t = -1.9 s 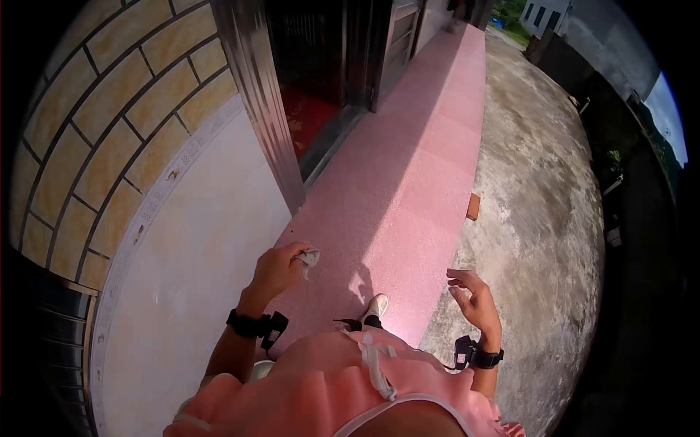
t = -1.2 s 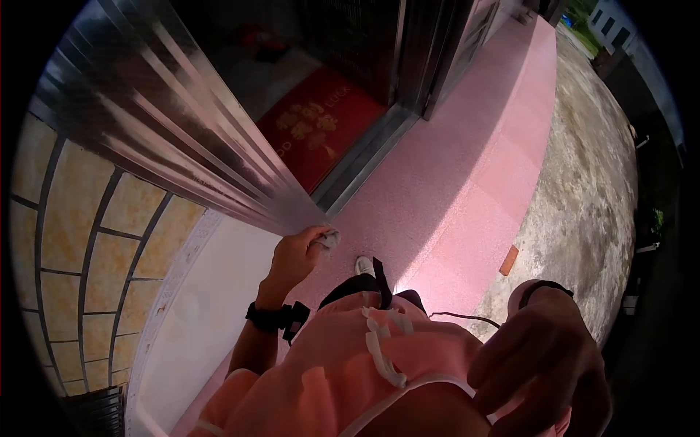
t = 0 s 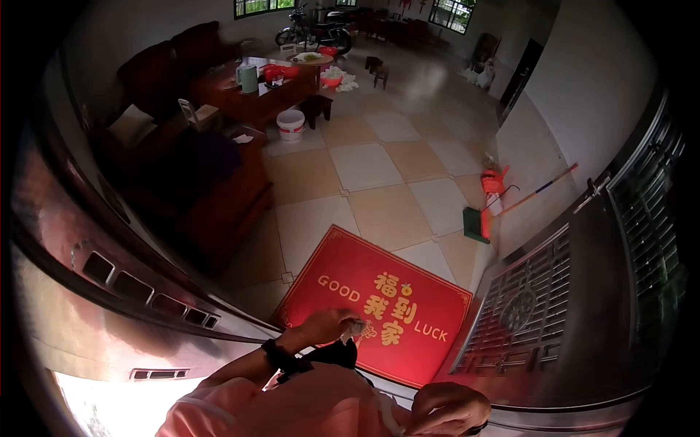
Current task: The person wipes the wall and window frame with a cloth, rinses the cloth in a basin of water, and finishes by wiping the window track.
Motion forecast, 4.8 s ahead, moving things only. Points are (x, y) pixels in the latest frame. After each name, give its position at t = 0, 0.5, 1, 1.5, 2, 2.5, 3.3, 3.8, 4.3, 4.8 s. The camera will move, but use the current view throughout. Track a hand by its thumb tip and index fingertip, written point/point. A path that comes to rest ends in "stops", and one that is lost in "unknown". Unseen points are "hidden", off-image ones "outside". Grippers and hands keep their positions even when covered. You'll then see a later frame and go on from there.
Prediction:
small grey-white cloth: (354, 328) (353, 187) (347, 121) (314, 84) (288, 82) (273, 73) (254, 71) (257, 67) (262, 66) (263, 65)
left hand: (349, 326)/(358, 320) (349, 184)/(354, 180) (343, 120)/(344, 118) (311, 84)/(311, 83) (286, 82)/(285, 81) (272, 73)/(270, 73) (252, 70)/(252, 71) (256, 66)/(254, 68) (261, 64)/(259, 66) (262, 64)/(260, 66)
right hand: (423, 428)/(417, 422) (446, 197)/(441, 189) (439, 63)/(433, 54) (387, 17)/(389, 10) (350, 21)/(343, 24) (314, 38)/(310, 37) (290, 36)/(287, 36) (291, 34)/(288, 34) stops

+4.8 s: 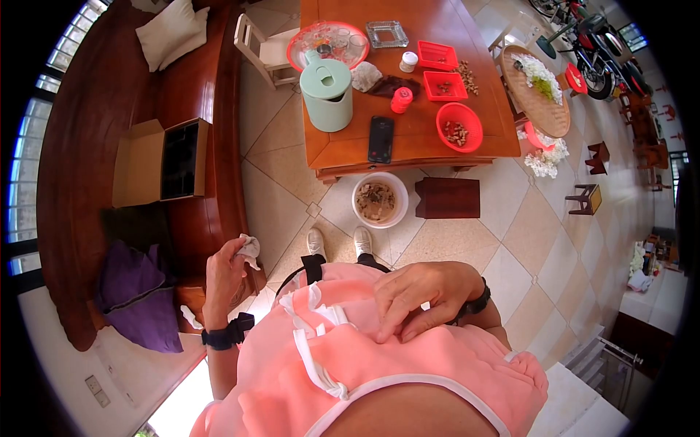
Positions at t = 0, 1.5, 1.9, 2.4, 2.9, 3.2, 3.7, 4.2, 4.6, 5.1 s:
small grey-white cloth: (249, 250) (269, 359) (292, 430) outside outside outside outside outside (133, 429) (108, 399)
left hand: (240, 255)/(243, 241) (264, 365)/(259, 355) (290, 436)/(290, 436) outside outside outside outside outside (135, 429)/(133, 428) (108, 399)/(108, 397)
right hand: (405, 341)/(387, 340) (389, 399)/(374, 404) outside outside outside outside outside outside (131, 427)/(129, 426) (108, 401)/(108, 398)

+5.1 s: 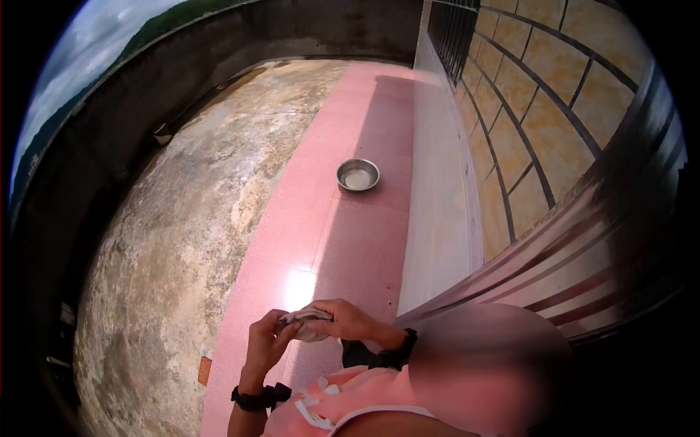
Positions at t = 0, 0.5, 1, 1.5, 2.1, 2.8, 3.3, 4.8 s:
small grey-white cloth: (306, 323) (319, 187) (480, 104) (472, 103) (442, 72) (455, 78) (463, 80) (467, 89)
left hand: (297, 324)/(291, 320) (305, 187)/(303, 189) (265, 115)/(265, 118) (287, 83)/(286, 86) (316, 58)/(315, 60) (364, 46)/(364, 47) (406, 49)/(406, 50) (420, 61)/(420, 62)
right hand: (308, 326)/(303, 321) (335, 172)/(329, 179) (478, 101)/(489, 100) (462, 100)/(474, 104) (435, 74)/(445, 74) (449, 80)/(457, 79) (462, 80)/(466, 80) (460, 88)/(466, 91)

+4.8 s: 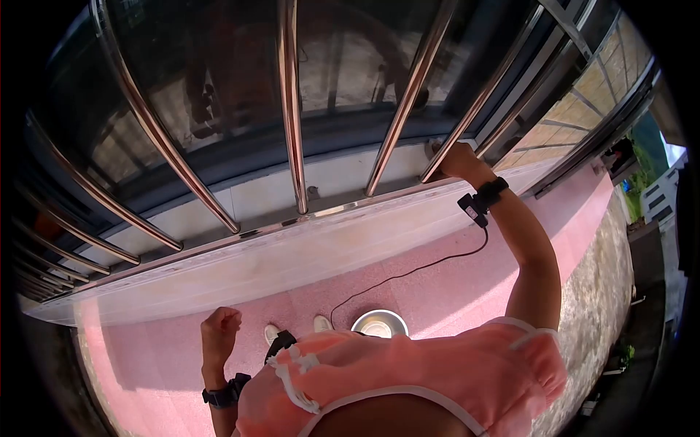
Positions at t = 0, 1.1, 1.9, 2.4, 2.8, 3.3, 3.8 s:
small grey-white cloth: (431, 150) (426, 150) (391, 158) (399, 161) (391, 164) (404, 159) (437, 157)
left hand: (238, 316)/(237, 315) (238, 321)/(237, 321) (243, 325)/(242, 323) (237, 328)/(235, 326) (240, 324)/(238, 323) (250, 327)/(249, 325) (238, 326)/(237, 324)
right hand: (430, 164)/(436, 152) (423, 162)/(428, 154) (399, 160)/(394, 161) (402, 172)/(400, 167) (399, 171)/(402, 168) (415, 162)/(414, 158) (447, 163)/(442, 160)

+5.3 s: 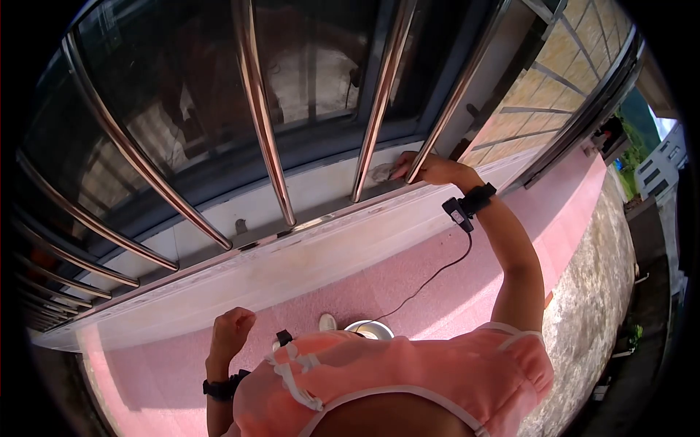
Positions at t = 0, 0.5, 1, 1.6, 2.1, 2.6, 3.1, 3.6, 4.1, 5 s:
small grey-white cloth: (385, 172) (390, 169) (418, 146) (418, 146) (401, 157) (408, 159) (390, 164) (430, 159) (402, 146) (361, 171)
right hand: (408, 178)/(396, 177) (407, 177)/(398, 176) (420, 160)/(417, 147) (418, 155)/(422, 145) (417, 161)/(403, 151) (424, 166)/(417, 155) (412, 172)/(400, 170) (436, 157)/(433, 155) (385, 171)/(384, 164) (364, 175)/(365, 168)

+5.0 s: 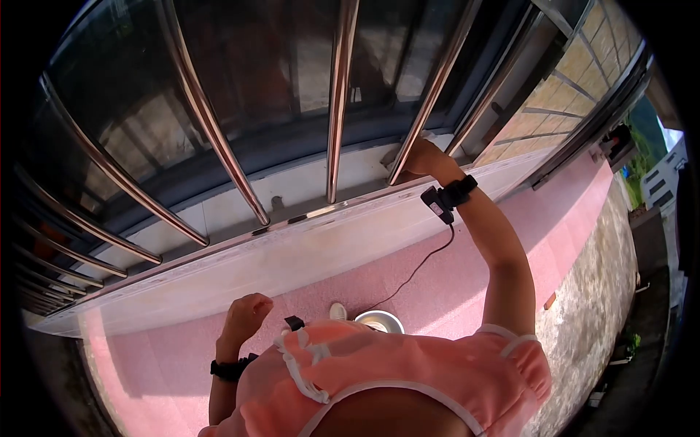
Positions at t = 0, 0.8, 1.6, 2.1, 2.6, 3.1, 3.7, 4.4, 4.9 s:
small grey-white cloth: (390, 158) (415, 180) (333, 169) (359, 153) (351, 178) (336, 176) (407, 137) (362, 163) (361, 163)
left hand: (270, 307)/(267, 304) (274, 306)/(271, 304) (259, 311)/(257, 308) (258, 315)/(257, 313) (258, 318)/(257, 316) (251, 319)/(250, 316) (259, 307)/(258, 305) (275, 257)/(277, 248) (298, 214)/(304, 186)
right hand: (394, 162)/(394, 155) (419, 175)/(415, 174) (360, 185)/(339, 183) (358, 181)/(347, 165) (367, 191)/(355, 184) (366, 192)/(350, 185) (413, 154)/(405, 145) (394, 170)/(384, 172) (390, 164)/(381, 161)

